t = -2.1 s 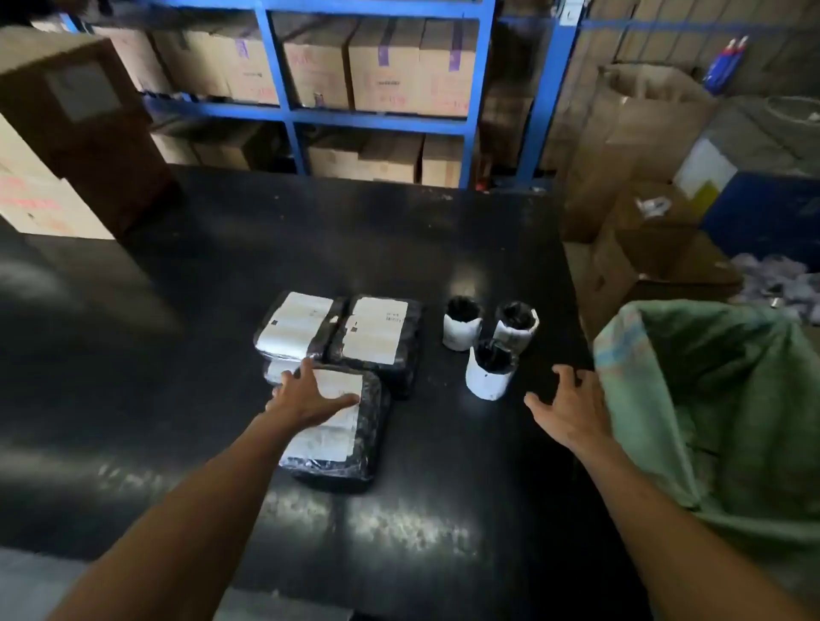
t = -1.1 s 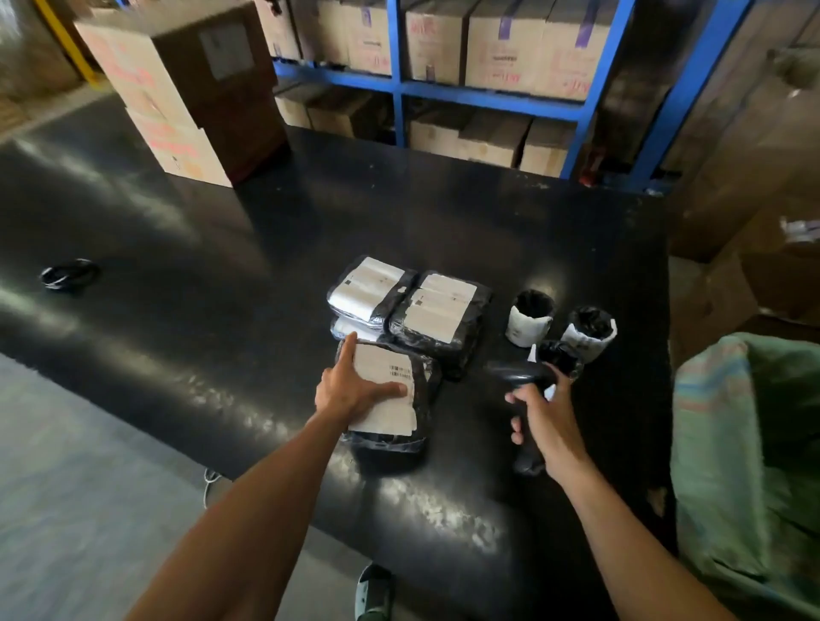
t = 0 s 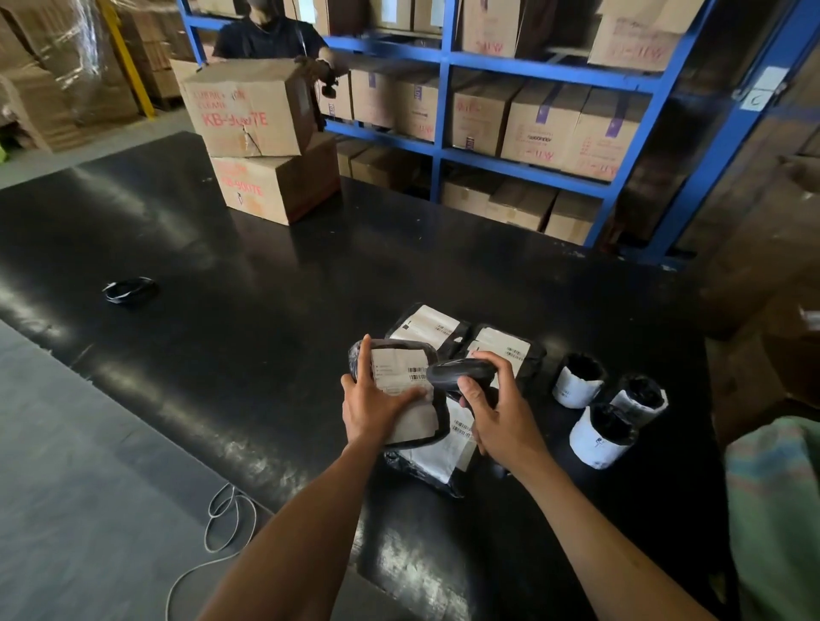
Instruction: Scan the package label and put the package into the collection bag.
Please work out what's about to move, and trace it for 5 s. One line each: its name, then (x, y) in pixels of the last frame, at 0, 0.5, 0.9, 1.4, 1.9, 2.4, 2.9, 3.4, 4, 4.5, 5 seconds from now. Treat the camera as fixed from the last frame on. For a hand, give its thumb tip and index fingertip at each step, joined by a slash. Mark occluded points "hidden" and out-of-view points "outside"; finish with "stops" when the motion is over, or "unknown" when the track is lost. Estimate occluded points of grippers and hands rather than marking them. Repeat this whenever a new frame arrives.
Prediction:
black handheld barcode scanner: (477, 391) (478, 383) (480, 383) (519, 435) (536, 517) (533, 501) stops
black package with white label: (400, 392) (400, 388) (400, 391) (405, 397) (438, 412) (564, 444) outside outside (747, 542) (746, 547) (788, 554)
left hand: (429, 387)/(368, 334) (430, 384)/(368, 330) (430, 389)/(368, 333) (431, 392)/(370, 340) (463, 412)/(410, 349) (588, 446)/(542, 368) (810, 441)/(763, 399) outside/(811, 412) (799, 457)/(779, 410) (794, 459)/(779, 413) outside/(781, 419)
right hand: (464, 378)/(470, 357) (462, 371)/(470, 350) (465, 368)/(474, 349) (506, 426)/(524, 399) (525, 506)/(553, 487) (610, 444)/(630, 429) outside outside (763, 536)/(776, 533) (715, 549)/(740, 520) (819, 531)/outside

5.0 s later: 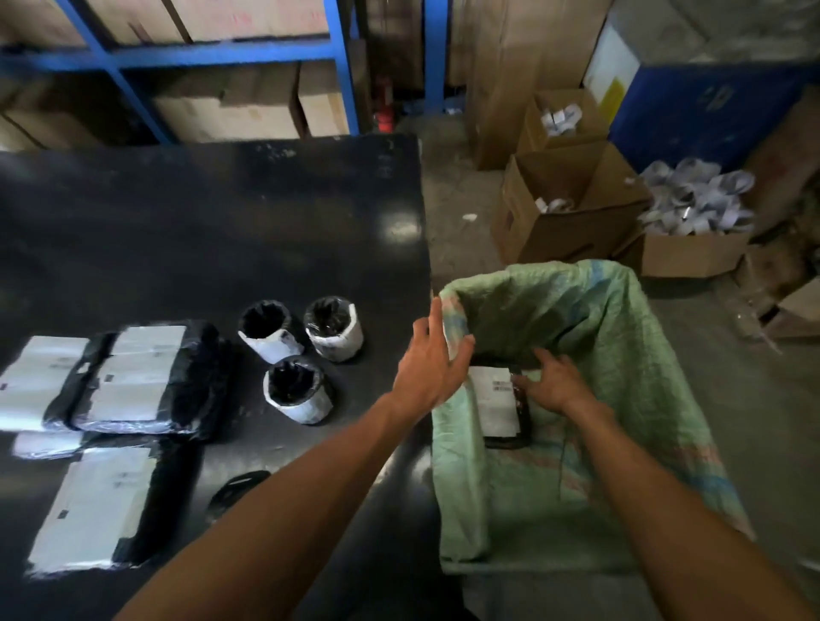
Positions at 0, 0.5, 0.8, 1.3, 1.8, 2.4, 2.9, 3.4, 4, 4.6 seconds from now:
black handheld barcode scanner: (234, 494) (234, 494) (234, 494) (246, 524) (203, 500) (79, 524) (209, 513) (234, 511) stops
black package with white label: (109, 506) (109, 506) (109, 506) (114, 504) (103, 527) (50, 541) (7, 561) (55, 522) (468, 388) (515, 472)
left hand: (471, 336)/(433, 298) (261, 364)/(231, 327) (117, 434)/(86, 404) (118, 519)/(65, 444) (89, 541)/(60, 476) (41, 553)/outside (0, 571)/outside (43, 543)/outside (422, 346)/(385, 305) (493, 331)/(453, 298)
right hand: (510, 375)/(537, 348) (383, 345)/(415, 306) (223, 450)/(252, 420) (199, 546)/(257, 475) (158, 508)/(175, 468) outside/(31, 494) (159, 514)/(197, 470) (182, 480)/(233, 440) (494, 364)/(525, 321) (523, 447)/(535, 422)

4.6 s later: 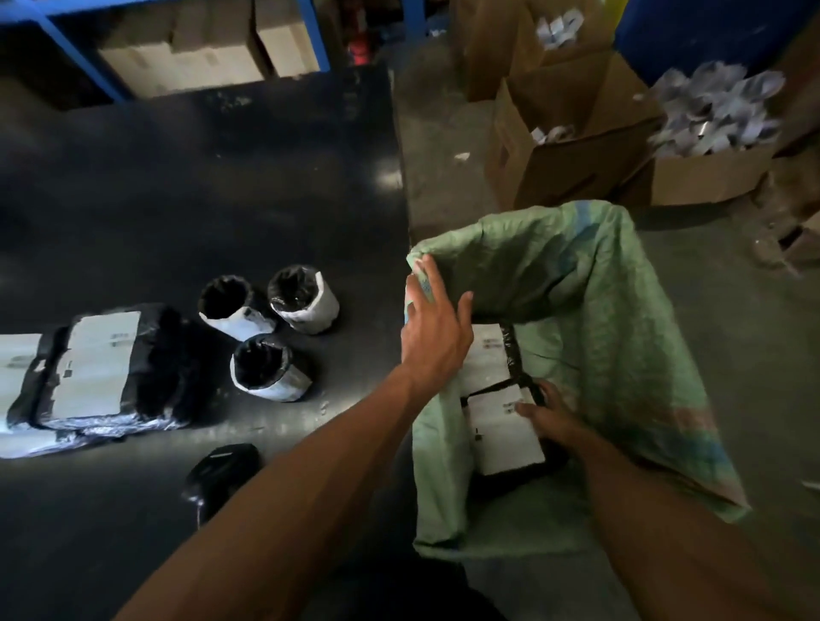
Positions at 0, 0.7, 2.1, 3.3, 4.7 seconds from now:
black handheld barcode scanner: (218, 480) (218, 480) (218, 480) (211, 408) (216, 488)
black package with white label: (510, 430) (495, 444) hidden hidden hidden
black package with white label: (109, 365) (109, 365) (109, 365) (104, 372) outside
left hand: (471, 293)/(425, 258) (465, 297)/(422, 260) (138, 350)/(108, 320) (116, 387)/(72, 320) outside
right hand: (516, 407)/(529, 380) (487, 461)/(526, 392) (198, 375)/(239, 344) (155, 402)/(179, 389) (166, 494)/(206, 454)

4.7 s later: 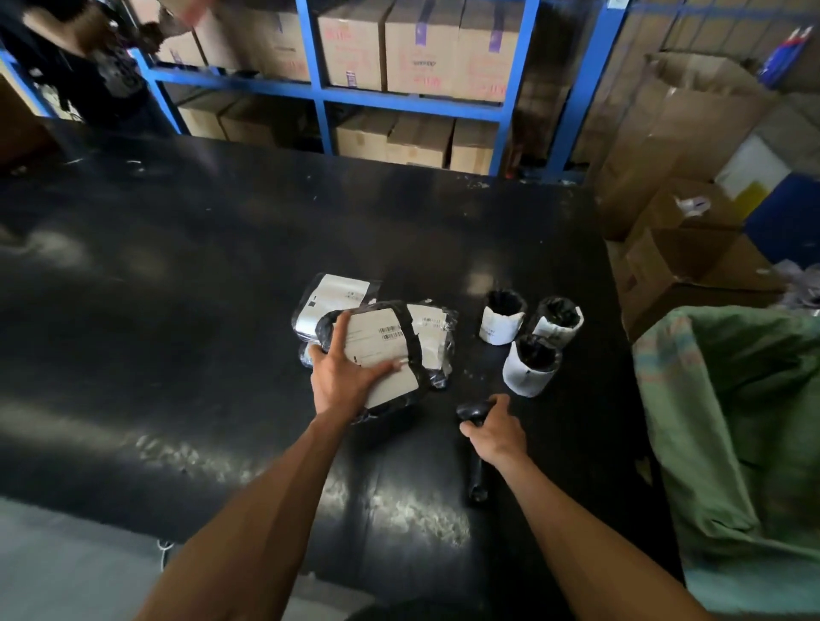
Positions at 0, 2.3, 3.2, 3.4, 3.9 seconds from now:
black package with white label: (374, 356) (656, 415) hidden hidden hidden
left hand: (403, 362)/(350, 312) (701, 334)/(687, 300) (513, 311)/(492, 298) (445, 326)/(423, 310) (422, 344)/(384, 317)
right hand: (463, 423)/(489, 405) (668, 403)/(696, 404) (635, 312)/(643, 302) (544, 339)/(551, 322) (463, 413)/(490, 390)

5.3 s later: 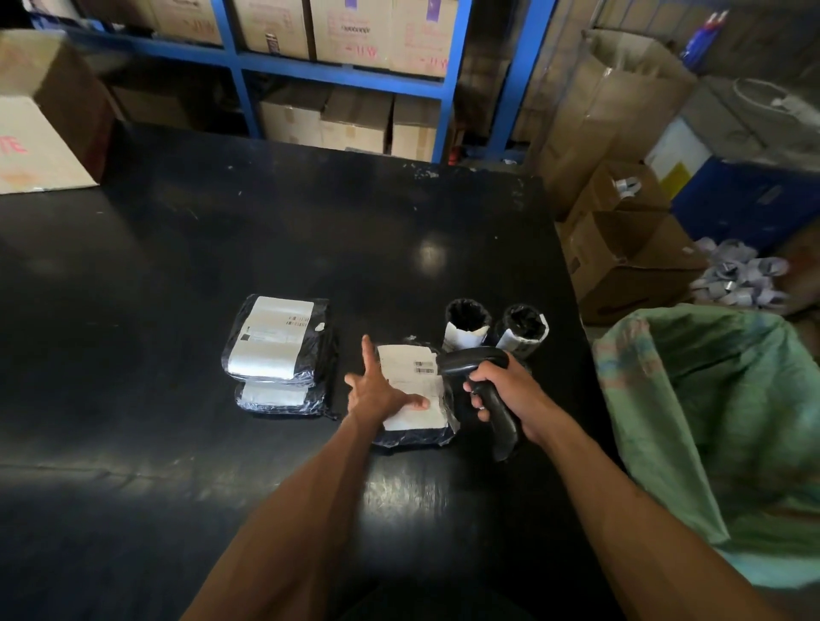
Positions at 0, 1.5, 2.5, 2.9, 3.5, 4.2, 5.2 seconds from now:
black handheld barcode scanner: (489, 391) (426, 461) (401, 466) stops
black package with white label: (413, 393) (316, 390) (633, 369) (732, 452) (635, 487) (633, 490) hidden
left hand: (429, 406)/(362, 336) (342, 407)/(280, 344) (663, 384)/(623, 312) (728, 374)/(670, 339) (685, 374)/(648, 336) (674, 380)/(644, 339) (465, 324)/(439, 310)
right hand: (472, 376)/(470, 366) (412, 453)/(433, 433) (673, 361)/(670, 346) (768, 443)/(765, 435) (658, 471)/(671, 460) (617, 504)/(651, 446) (560, 351)/(570, 331)

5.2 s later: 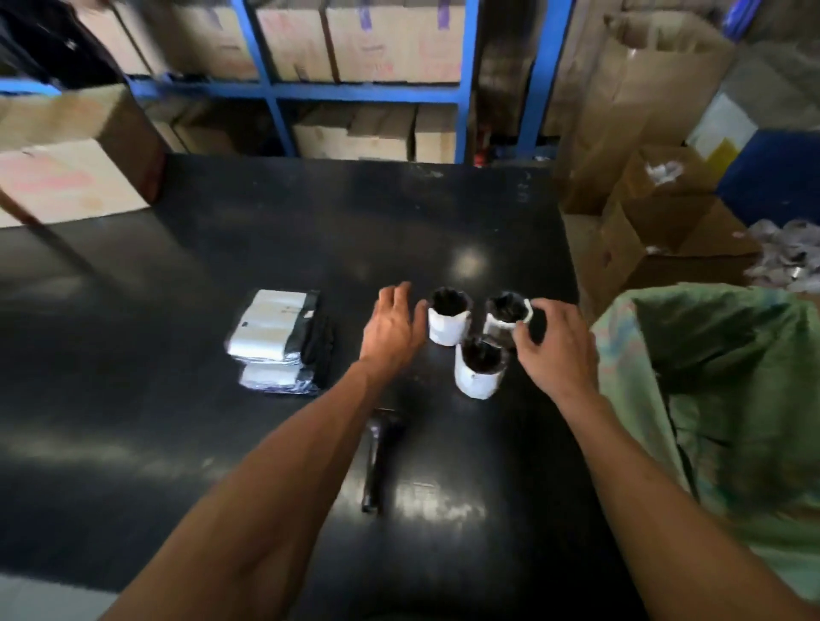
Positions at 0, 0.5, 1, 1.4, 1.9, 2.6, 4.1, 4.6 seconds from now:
black handheld barcode scanner: (377, 448) (377, 448) (379, 431) (368, 357) (342, 340) (377, 436) (400, 430) (400, 430)
black package with white label: (273, 325) (296, 325) (299, 336) (302, 331) (308, 337) (288, 352) (674, 399) (609, 410)
left hand: (423, 303)/(406, 292) (280, 317)/(246, 296) (288, 333)/(261, 288) (299, 321)/(257, 284) (304, 344)/(253, 295) (284, 355)/(223, 314) (684, 313)/(632, 288) (660, 314)/(623, 282)
right hand: (515, 326)/(531, 308) (347, 399)/(379, 366) (363, 436)/(385, 398) (355, 350)/(361, 328) (302, 304)/(327, 302) (359, 418)/(389, 394) (752, 366)/(752, 359) (660, 363)/(660, 362)

